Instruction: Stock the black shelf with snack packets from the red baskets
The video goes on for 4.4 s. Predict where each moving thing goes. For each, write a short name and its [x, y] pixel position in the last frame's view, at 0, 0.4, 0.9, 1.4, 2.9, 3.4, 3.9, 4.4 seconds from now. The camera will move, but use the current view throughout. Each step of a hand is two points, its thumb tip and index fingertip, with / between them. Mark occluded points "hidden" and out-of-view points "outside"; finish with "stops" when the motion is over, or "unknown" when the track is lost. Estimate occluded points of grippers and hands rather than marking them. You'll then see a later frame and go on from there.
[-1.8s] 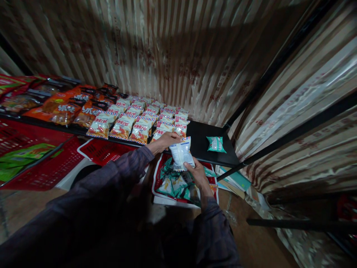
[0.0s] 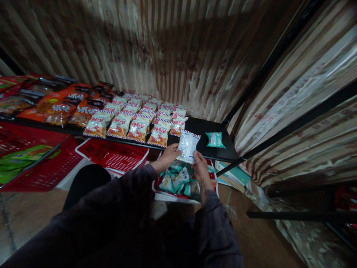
left hand: [184, 153]/[184, 146] [181, 153]/[183, 147] [181, 156]/[183, 148] [185, 156]/[185, 147] [181, 156]/[183, 154] [180, 153]/[179, 148] [179, 141]/[177, 143] [176, 142]/[176, 138]
right hand: [194, 152]/[193, 151] [192, 153]/[192, 151] [193, 153]/[197, 147] [197, 154]/[194, 149] [195, 152]/[194, 151] [192, 152]/[191, 149] [186, 153]/[186, 149] [189, 147]/[188, 145]

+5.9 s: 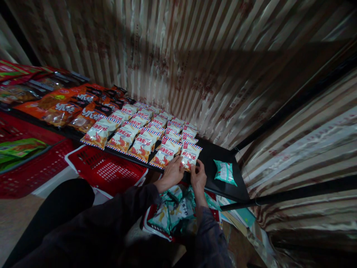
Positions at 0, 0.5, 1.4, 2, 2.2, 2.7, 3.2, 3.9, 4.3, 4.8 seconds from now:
left hand: [181, 167]/[183, 157] [179, 172]/[181, 158] [178, 173]/[181, 159] [177, 177]/[181, 161] [177, 178]/[181, 162] [177, 177]/[180, 161] [176, 179]/[181, 162] [177, 178]/[182, 163] [178, 180]/[183, 163] [173, 174]/[181, 160]
right hand: [193, 164]/[196, 160] [190, 164]/[195, 159] [189, 164]/[195, 158] [188, 164]/[195, 158] [188, 164]/[195, 157] [188, 165]/[195, 158] [187, 166]/[194, 159] stops

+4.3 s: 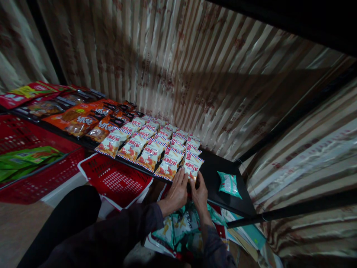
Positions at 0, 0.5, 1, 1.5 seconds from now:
left hand: [183, 191]/[188, 174] [179, 184]/[186, 170] [171, 175]/[177, 163] [162, 173]/[169, 162]
right hand: [192, 178]/[198, 171] [192, 178]/[199, 171] [184, 177]/[191, 167] [168, 170]/[171, 162]

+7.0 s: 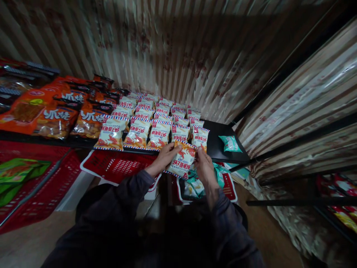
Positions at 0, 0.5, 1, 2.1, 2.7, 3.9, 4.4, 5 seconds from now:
white and orange snack packet with striped edges: [182, 160] [188, 158] [193, 160] [192, 158] [187, 165] [182, 171] [185, 169] [190, 165]
left hand: [183, 146]/[182, 149] [185, 151]/[186, 149] [187, 161]/[189, 156] [181, 149]/[182, 148] [180, 147]/[179, 149] [183, 155]/[179, 156] [183, 153]/[183, 152] [184, 153]/[183, 150]
right hand: [197, 148]/[193, 151] [202, 146]/[203, 151] unknown

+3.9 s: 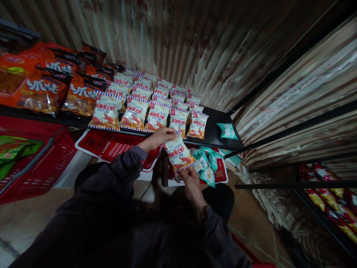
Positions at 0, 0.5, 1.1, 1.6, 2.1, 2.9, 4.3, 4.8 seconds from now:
white and orange snack packet with striped edges: [179, 153] [182, 152] [187, 148] [185, 148] [190, 145] [191, 151] [189, 137] [193, 129]
left hand: [181, 137]/[177, 139] [180, 135]/[180, 135] [182, 135]/[181, 132] [183, 134]/[181, 133] [187, 146]/[188, 137] [188, 152]/[190, 145] [188, 145]/[188, 141] [186, 138]/[182, 126]
right hand: [179, 168]/[181, 167] [181, 167]/[183, 166] [183, 163]/[185, 162] [180, 164]/[183, 164] [185, 160]/[188, 161] [207, 146]/[203, 147] [195, 147]/[195, 146] [197, 142]/[198, 140]

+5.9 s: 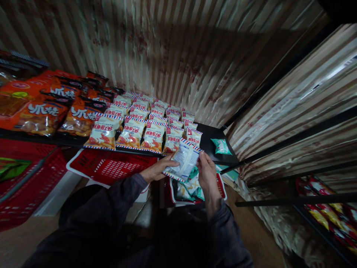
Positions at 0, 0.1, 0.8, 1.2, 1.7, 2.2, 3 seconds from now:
white and orange snack packet with striped edges: [183, 160] [183, 161] [181, 164] [176, 158] [180, 153] [180, 153] [181, 160]
left hand: [180, 165]/[185, 156] [181, 165]/[186, 157] [180, 154]/[178, 158] [174, 147]/[170, 153] [177, 149]/[178, 148] [179, 152]/[178, 149] [181, 159]/[178, 152]
right hand: [201, 153]/[198, 152] [199, 153]/[198, 154] [195, 153]/[194, 159] [190, 156]/[186, 154] [186, 163]/[185, 160] [186, 164]/[185, 159] [186, 172]/[188, 164]

